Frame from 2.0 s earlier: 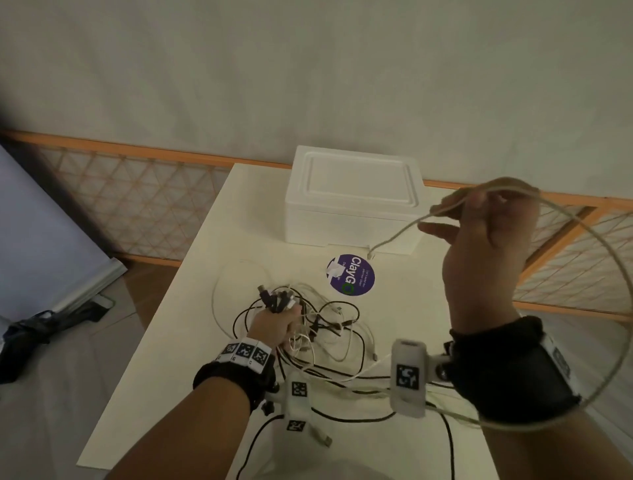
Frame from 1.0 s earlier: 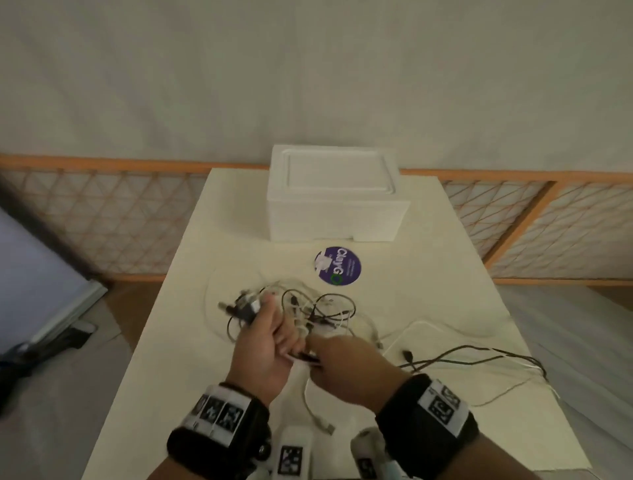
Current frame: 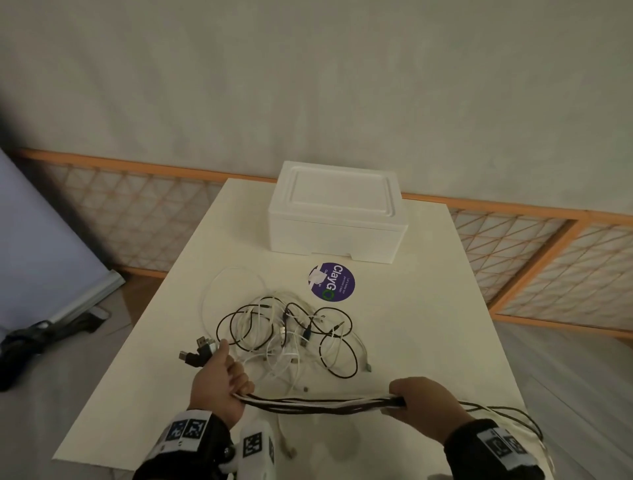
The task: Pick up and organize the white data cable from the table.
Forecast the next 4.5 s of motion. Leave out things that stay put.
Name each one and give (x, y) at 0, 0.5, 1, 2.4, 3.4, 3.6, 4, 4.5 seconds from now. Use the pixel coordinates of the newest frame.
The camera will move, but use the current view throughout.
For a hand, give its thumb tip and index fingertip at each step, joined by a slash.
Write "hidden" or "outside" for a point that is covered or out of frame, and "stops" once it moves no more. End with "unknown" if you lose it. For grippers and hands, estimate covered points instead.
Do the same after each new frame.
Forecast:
bundle of black and white cables: (297, 406) (294, 410) (282, 399) (242, 387) (246, 412) (254, 423) (252, 424) (226, 424)
left hand: (229, 340)/(224, 368) (222, 346)/(219, 374) (188, 355)/(194, 379) (233, 347)/(262, 352) (182, 363)/(186, 389) (205, 365)/(195, 395) (231, 355)/(237, 379) (158, 380)/(168, 403)
right hand: (379, 407)/(395, 403) (369, 414)/(391, 412) (385, 402)/(398, 404) (250, 396)/(246, 396) (323, 426)/(339, 418) (327, 444)/(357, 422) (246, 383)/(235, 349) (278, 430)/(293, 444)

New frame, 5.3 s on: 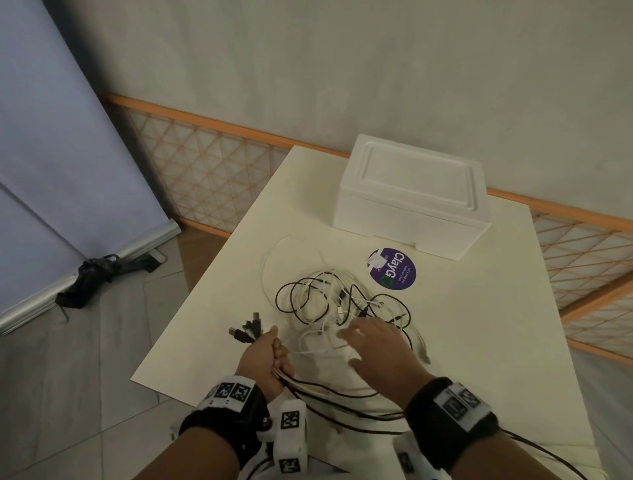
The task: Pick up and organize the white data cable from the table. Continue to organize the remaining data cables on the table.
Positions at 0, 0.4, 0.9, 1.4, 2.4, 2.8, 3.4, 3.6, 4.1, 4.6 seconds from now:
bundle of black and white cables: (302, 389) (300, 362) (327, 335) (335, 307) (333, 328) (311, 337) (312, 359) (313, 380) (378, 419) (345, 408)
thin white data cable: (326, 341) (336, 271) (374, 209) (361, 265) (382, 235) (433, 266) (499, 373) (557, 395) (446, 344) (500, 316)
left hand: (276, 328)/(274, 347) (297, 302)/(300, 317) (357, 287)/(360, 291) (352, 255)/(358, 259) (341, 266)/(348, 271) (282, 270)/(287, 286) (274, 292)/(276, 316) (255, 308)/(256, 335) (390, 331)/(403, 337) (338, 334)/(350, 345)
right hand: (351, 372)/(342, 344) (343, 257)/(342, 270) (369, 198)/(361, 228) (348, 280)/(347, 271) (351, 283)/(348, 281) (460, 244)/(452, 247) (496, 357)/(499, 357) (574, 338)/(586, 350) (429, 343)/(428, 347) (525, 306)/(524, 303)

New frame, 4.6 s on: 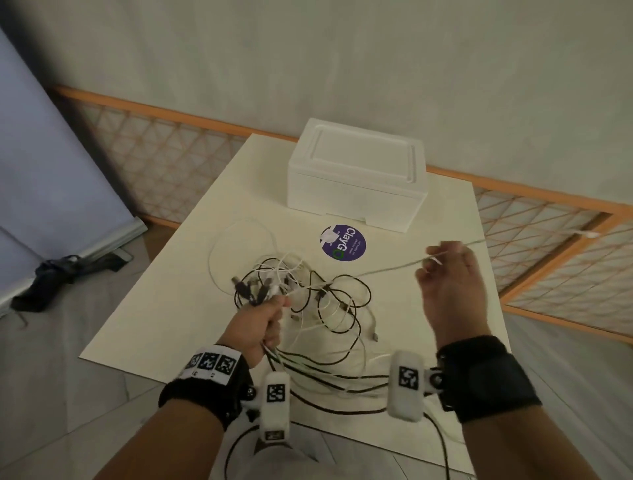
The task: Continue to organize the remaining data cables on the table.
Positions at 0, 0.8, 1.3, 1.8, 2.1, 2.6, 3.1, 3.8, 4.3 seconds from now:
bundle of black and white cables: (287, 361) (280, 326) (271, 343) (274, 341) (278, 344) (275, 347) (279, 365) (277, 343) (273, 341)
thin white data cable: (415, 262) (418, 324) (386, 338) (374, 312) (361, 319) (363, 313) (353, 314) (364, 342) (406, 322)
left hand: (280, 295)/(292, 304) (264, 272)/(266, 300) (212, 281)/(221, 307) (233, 275)/(239, 304) (223, 275)/(228, 303) (258, 269)/(264, 291) (293, 302)/(294, 320) (247, 264)/(256, 286) (178, 288)/(192, 304)
right hand: (434, 251)/(433, 247) (275, 365)/(282, 296) (378, 310)/(384, 309) (300, 329)/(299, 329) (331, 322)/(341, 330) (357, 303)/(367, 310) (360, 310)/(365, 319) (348, 301)/(350, 255) (341, 346)/(355, 342)

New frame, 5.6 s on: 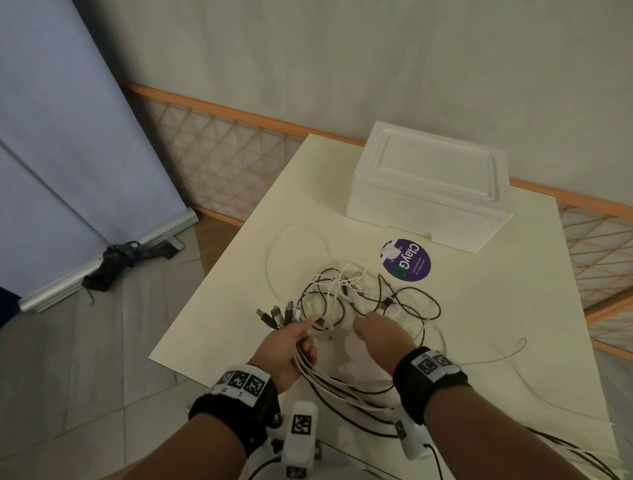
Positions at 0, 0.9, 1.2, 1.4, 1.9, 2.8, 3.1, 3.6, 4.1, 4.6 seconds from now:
bundle of black and white cables: (315, 376) (339, 340) (353, 338) (355, 332) (352, 341) (358, 342) (357, 348) (358, 349) (354, 353) (317, 338)
white USB cable: (354, 307) (397, 263) (383, 267) (375, 280) (364, 309) (368, 306) (361, 320) (363, 318) (367, 326) (380, 328)
left hand: (313, 320)/(304, 338) (338, 287)/(349, 289) (357, 288)/(369, 295) (348, 280)/(362, 284) (348, 284)/(353, 283) (356, 278)/(362, 291) (351, 276)/(352, 295) (361, 296)/(377, 291) (339, 286)/(349, 302) (282, 279)/(289, 290)
right hand: (364, 329)/(359, 327) (405, 255)/(397, 260) (389, 255)/(382, 262) (377, 287)/(372, 292) (452, 311)/(462, 284) (371, 313)/(362, 308) (359, 323)/(359, 328) (365, 331)/(367, 335) (370, 325)/(364, 323) (458, 347)/(453, 353)

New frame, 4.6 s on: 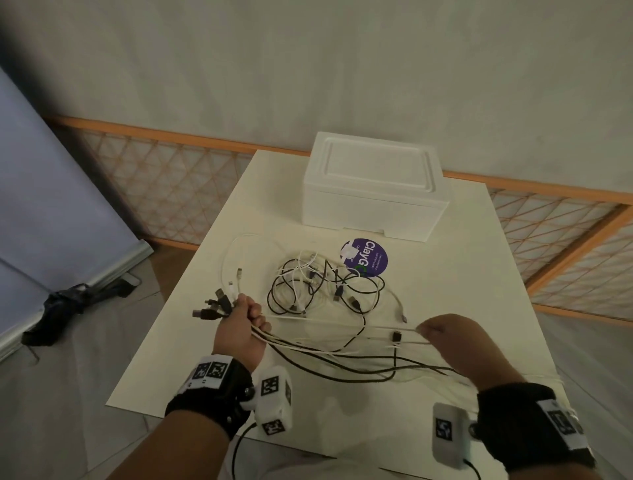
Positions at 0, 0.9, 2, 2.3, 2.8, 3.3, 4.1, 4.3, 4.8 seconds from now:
bundle of black and white cables: (287, 346) (274, 342) (290, 355) (291, 339) (291, 322) (307, 337) (270, 356) (267, 338) (290, 322)
white USB cable: (346, 325) (309, 344) hidden hidden hidden hidden hidden hidden hidden
left hand: (244, 294)/(252, 304) (208, 289)/(214, 310) (295, 303)/(294, 324) (288, 332)/(299, 308) (287, 313)/(304, 310) (295, 300)/(319, 298) (262, 311)/(253, 324) (262, 290)/(262, 301) (293, 277)/(296, 278)
right hand: (419, 329)/(416, 336) (368, 359)/(363, 356) (284, 291)/(279, 281) (289, 291)/(279, 270) (282, 332)/(290, 314) (296, 308)/(292, 304) (297, 303)/(306, 304) (296, 284)/(301, 288) (299, 267)/(295, 248)

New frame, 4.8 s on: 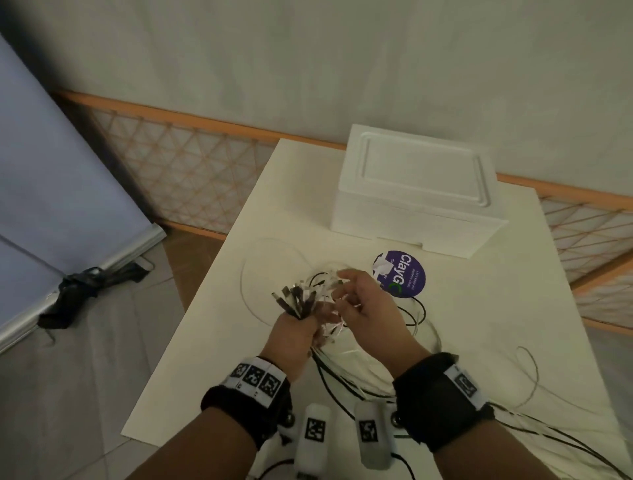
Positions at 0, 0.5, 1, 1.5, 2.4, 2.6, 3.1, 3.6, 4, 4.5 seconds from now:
bundle of black and white cables: (324, 363) (316, 377) (332, 398) (319, 391) (332, 380) (329, 383) (337, 386) (335, 396) (322, 439) (323, 423)
long white data cable: (336, 297) (348, 338) (355, 316) (370, 296) (384, 263) (457, 230) (475, 355) (528, 420) (515, 402) (514, 390)
tangle of black and white cables: (381, 312) (381, 312) (381, 312) (381, 312) (381, 312) (381, 312) (381, 312) (381, 312) (381, 312) (353, 330)
left hand: (327, 307)/(333, 312) (284, 309)/(280, 336) (364, 338)/(357, 331) (309, 333)/(319, 310) (352, 330)/(352, 324) (330, 318)/(326, 319) (322, 330)/(317, 327) (272, 330)/(279, 363) (281, 362)/(285, 384) (300, 348)/(312, 354)
right hand: (338, 300)/(334, 278) (376, 328)/(369, 330) (359, 342)/(366, 344) (398, 314)/(399, 323) (384, 265)/(375, 264) (498, 225)/(497, 224) (519, 341)/(557, 321) (380, 412)/(393, 408) (376, 378)/(378, 383) (353, 326)/(358, 328)

